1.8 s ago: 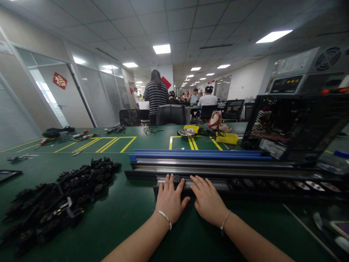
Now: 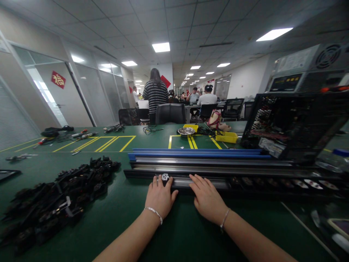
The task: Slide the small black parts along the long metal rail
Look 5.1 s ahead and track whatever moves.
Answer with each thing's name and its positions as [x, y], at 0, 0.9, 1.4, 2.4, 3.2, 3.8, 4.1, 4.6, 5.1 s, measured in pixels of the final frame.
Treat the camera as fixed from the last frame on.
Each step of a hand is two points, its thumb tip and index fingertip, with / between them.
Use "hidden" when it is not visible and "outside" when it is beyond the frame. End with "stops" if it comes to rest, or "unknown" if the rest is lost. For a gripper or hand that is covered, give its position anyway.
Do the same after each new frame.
small black plastic socket module: [165, 178] [161, 178] [157, 178] [155, 177] [153, 177] [146, 177] [124, 177] [87, 176] hidden
left hand: [176, 191]/[171, 177] [172, 187]/[166, 177] [168, 184]/[163, 177] [166, 185]/[161, 174] [163, 182]/[159, 175] [156, 180]/[153, 177] [137, 169]/[135, 172] [101, 172]/[95, 173] [125, 168]/[119, 161]

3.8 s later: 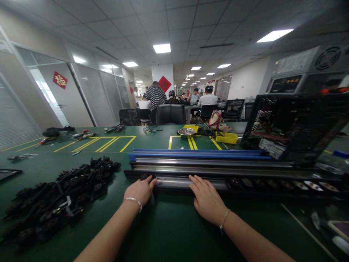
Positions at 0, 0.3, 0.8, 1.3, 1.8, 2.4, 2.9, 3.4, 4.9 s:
small black plastic socket module: [146, 178] [124, 177] [87, 176] hidden hidden hidden hidden hidden hidden
small black plastic socket module: [236, 183] [236, 183] [236, 183] [236, 183] [236, 183] hidden hidden hidden [222, 182]
left hand: [155, 180]/[153, 177] [137, 170]/[135, 172] [102, 172]/[95, 173] [125, 169]/[120, 162] [179, 199]/[182, 182] [179, 196]/[182, 183] [182, 199]/[184, 184] [181, 196]/[180, 182] [178, 197]/[181, 184]
right hand: [198, 198]/[188, 188] [198, 197]/[188, 188] [197, 197]/[188, 187] [197, 197]/[188, 187] [197, 197]/[187, 184] [225, 176]/[229, 177] [229, 178]/[229, 179] [231, 178]/[230, 180] [226, 187]/[220, 179]

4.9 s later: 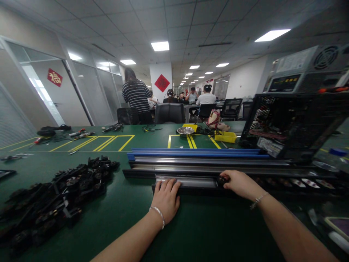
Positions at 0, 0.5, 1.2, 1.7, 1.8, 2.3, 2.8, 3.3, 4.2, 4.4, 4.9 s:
small black plastic socket module: [222, 180] [219, 181] [212, 181] [210, 180] [209, 180] [207, 180] [204, 181] [203, 181] [200, 180] [198, 180] [193, 180]
right hand: [226, 186]/[220, 177] [222, 186]/[215, 179] [215, 186]/[210, 176] [214, 186]/[210, 178] [214, 186]/[210, 177] [213, 185]/[213, 182] [209, 185]/[209, 181] [209, 184]/[209, 181] [208, 186]/[203, 180] [208, 187]/[202, 181] [204, 192]/[197, 185]

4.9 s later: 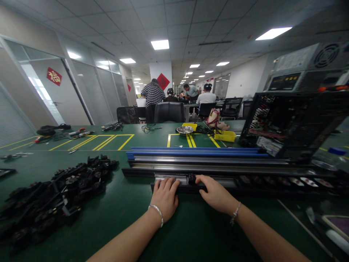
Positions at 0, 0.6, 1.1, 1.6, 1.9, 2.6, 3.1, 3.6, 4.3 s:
small black plastic socket module: [191, 179] [188, 178] [186, 178] [186, 178] [186, 179] [182, 179] [178, 179] [176, 178] [174, 177]
right hand: [203, 191]/[196, 184] [200, 195]/[191, 186] [198, 194]/[188, 186] [197, 192]/[188, 185] [196, 194]/[188, 185] [195, 197]/[186, 184] [194, 196]/[184, 183] [196, 196]/[182, 181] [191, 195]/[185, 184]

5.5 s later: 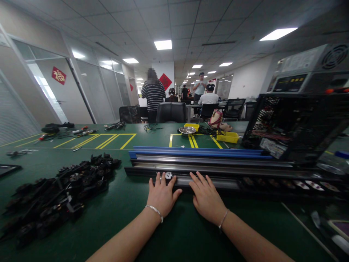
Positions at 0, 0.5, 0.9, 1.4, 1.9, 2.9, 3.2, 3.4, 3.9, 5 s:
small black plastic socket module: [169, 177] [166, 176] [166, 176] [164, 176] [157, 175] [143, 174] [117, 166] [92, 168] [84, 173] hidden
left hand: [180, 189]/[176, 176] [177, 189]/[172, 174] [176, 188]/[172, 174] [175, 187]/[171, 174] [167, 184]/[163, 174] [149, 174]/[147, 175] [126, 166]/[125, 163] [107, 166]/[100, 161] [100, 169]/[92, 171] [178, 198]/[179, 179]

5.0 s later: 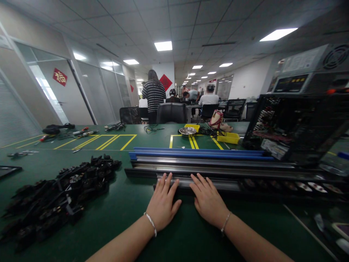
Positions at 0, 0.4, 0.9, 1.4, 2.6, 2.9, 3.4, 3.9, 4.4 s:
small black plastic socket module: [249, 183] [249, 183] hidden hidden [226, 180] [222, 180] [219, 180] [217, 180] [216, 180]
right hand: [197, 196]/[189, 186] [201, 188]/[201, 181] [231, 178]/[237, 178] [246, 179]/[243, 182] [225, 179]/[227, 179] [221, 179]/[223, 178] [217, 180]/[220, 178] [216, 179]/[218, 177] [214, 180]/[216, 178]

